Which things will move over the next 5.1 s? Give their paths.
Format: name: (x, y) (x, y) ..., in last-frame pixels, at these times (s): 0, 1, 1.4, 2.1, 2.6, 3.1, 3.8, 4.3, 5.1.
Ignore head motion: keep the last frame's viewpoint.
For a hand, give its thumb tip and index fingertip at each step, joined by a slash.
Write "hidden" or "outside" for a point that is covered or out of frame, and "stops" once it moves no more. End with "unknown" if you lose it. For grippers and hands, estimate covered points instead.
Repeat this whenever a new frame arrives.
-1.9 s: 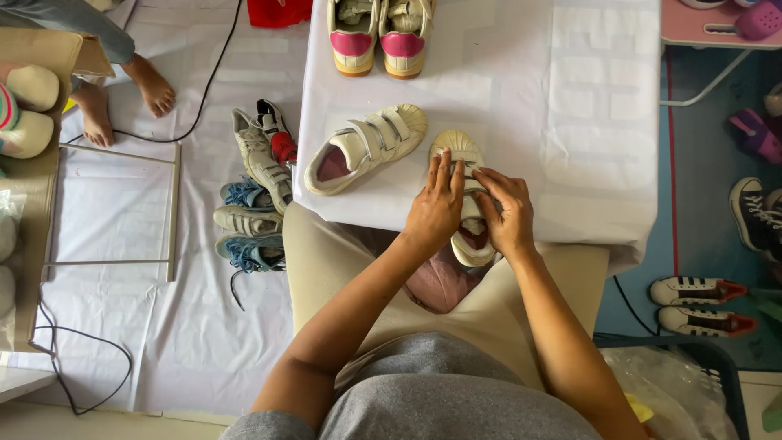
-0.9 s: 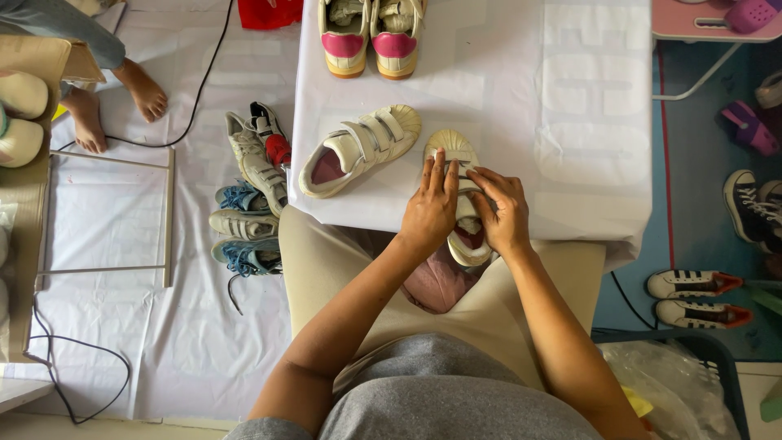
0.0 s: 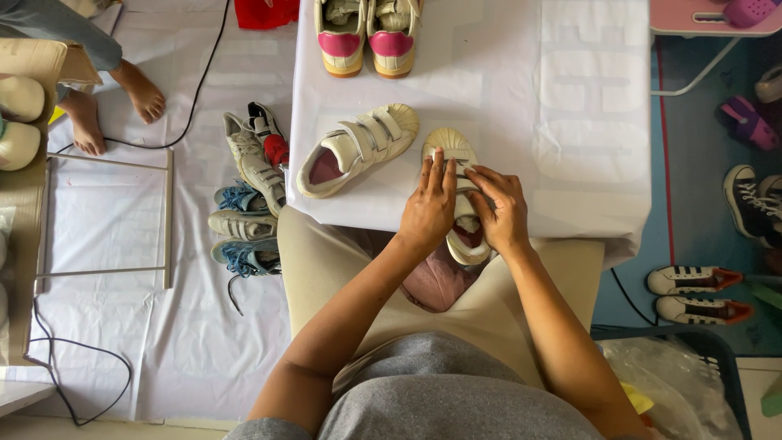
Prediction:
cream shell-toe velcro sneaker: (357, 148) (357, 148) (357, 148) (357, 148) (357, 148) (357, 148) (357, 148) (357, 148) (399, 159)
left hand: (444, 192)/(451, 161) (458, 192)/(463, 163) (450, 192)/(462, 165) (446, 194)/(461, 168) (443, 196)/(460, 167) (455, 209)/(426, 168) (454, 214)/(428, 168) (327, 158)/(344, 143) (384, 141)/(368, 136)
right hand: (469, 190)/(466, 169) (469, 190)/(467, 170) (468, 190)/(467, 170) (469, 190)/(468, 172) (467, 191)/(467, 171) (470, 191)/(475, 168) (465, 223)/(477, 171) (472, 213)/(476, 172) (474, 212)/(477, 171)

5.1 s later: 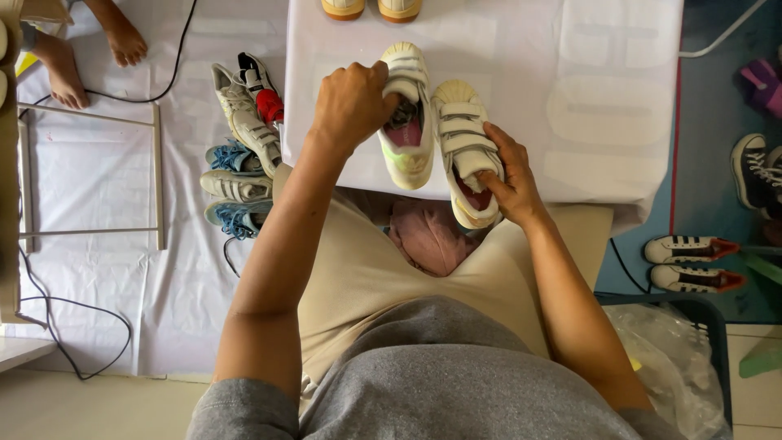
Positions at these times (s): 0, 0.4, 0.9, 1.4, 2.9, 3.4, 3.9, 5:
cream shell-toe velcro sneaker: (466, 152) (465, 151) (467, 148) (461, 122) outside outside outside outside
cream shell-toe velcro sneaker: (406, 114) (404, 125) (404, 123) (404, 123) outside outside outside outside
left hand: (389, 94)/(372, 87) (397, 138)/(389, 113) (395, 154)/(378, 108) (397, 155)/(381, 108) (447, 73)/(428, 23) (455, 84)/(442, 33) (433, 90)/(428, 52) (412, 197)/(427, 129)
right hand: (484, 174)/(489, 128) (481, 174)/(488, 129) (485, 165)/(493, 126) (467, 142)/(494, 100) (457, 13)/outside (454, 17)/outside (486, 196)/(505, 157) (485, 202)/(506, 154)

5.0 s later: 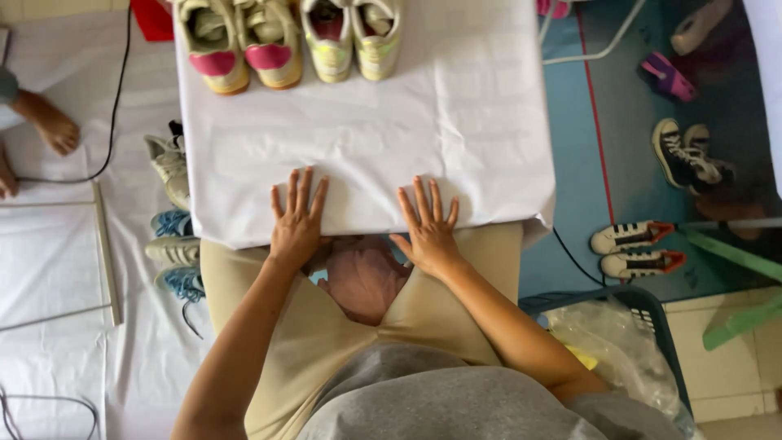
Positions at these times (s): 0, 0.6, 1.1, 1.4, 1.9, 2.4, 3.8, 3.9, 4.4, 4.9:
white three-strap velcro sneaker: (180, 189) (180, 189) (180, 189) (180, 189) (180, 189) (180, 189) (180, 189) (180, 189) (179, 203) (104, 211)
left hand: (328, 242)/(326, 180) (331, 235)/(326, 184) (319, 244)/(318, 204) (345, 250)/(334, 210) (258, 285)/(261, 281) (139, 300)/(164, 294) (197, 247)/(195, 237) (215, 240)/(219, 231) (226, 232)/(226, 229) (149, 227)/(129, 226)
right hand: (393, 238)/(400, 192) (400, 235)/(399, 191) (382, 251)/(398, 190) (374, 250)/(404, 190) (303, 287)/(299, 243) (270, 299)/(268, 259) (109, 208)/(100, 206) (116, 206)/(107, 204) (149, 207)/(147, 202) (149, 228)/(131, 214)

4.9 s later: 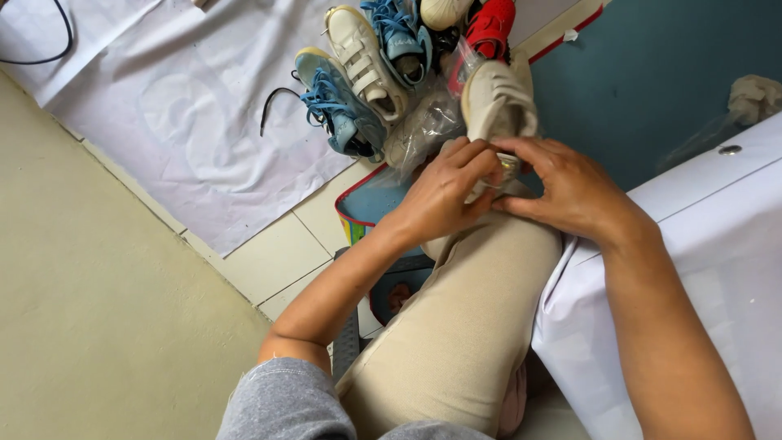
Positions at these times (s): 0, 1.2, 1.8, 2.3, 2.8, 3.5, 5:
white three-strap velcro sneaker: (499, 116) (534, 113) outside outside outside outside outside
white three-strap velcro sneaker: (365, 64) (376, 104) outside outside outside outside outside
left hand: (492, 194)/(492, 179) (385, 129)/(367, 113) outside outside outside outside outside
right hand: (499, 206)/(497, 145) (521, 159)/(550, 140) outside outside outside outside outside

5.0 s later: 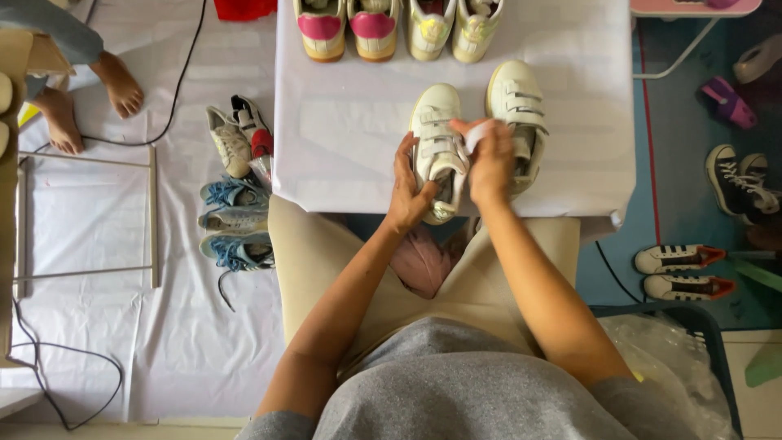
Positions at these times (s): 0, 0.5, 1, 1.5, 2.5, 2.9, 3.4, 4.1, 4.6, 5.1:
right hand: (492, 128)/(468, 127) (423, 139)/(431, 117) (422, 143)/(425, 134) (427, 135)/(426, 132) (420, 133)/(435, 133) (432, 122)/(438, 126) (454, 94)/(462, 96) (422, 119)/(436, 111) (442, 101)/(449, 108) (490, 88)/(478, 98)

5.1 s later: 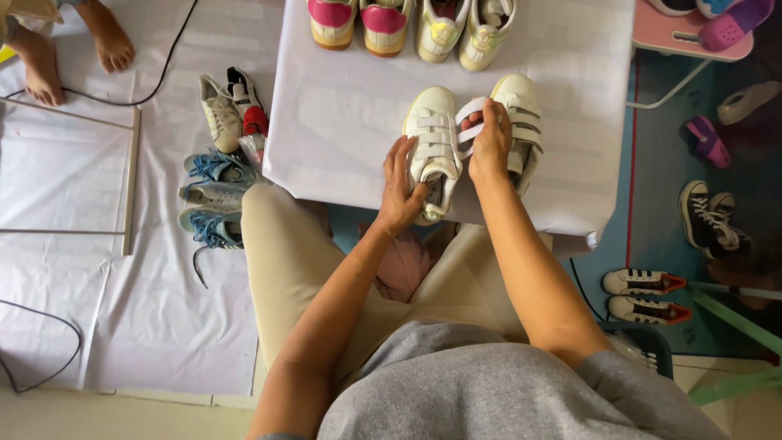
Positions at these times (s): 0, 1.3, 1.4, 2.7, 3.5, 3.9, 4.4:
white three-strap velcro sneaker: (433, 153) (434, 158) (428, 174) (427, 175) (427, 176) (437, 188) (435, 188)
left hand: (423, 189)/(416, 140) (452, 139)/(442, 124) (448, 154)/(439, 140) (449, 161)/(447, 150) (451, 157)/(441, 150) (428, 161)/(416, 155) (433, 156)/(419, 155)
right hand: (490, 100)/(477, 108) (467, 132)/(463, 130) (452, 151)/(462, 146) (459, 153)/(471, 131) (458, 151)/(481, 126) (438, 149)/(450, 145) (442, 155)/(447, 150)

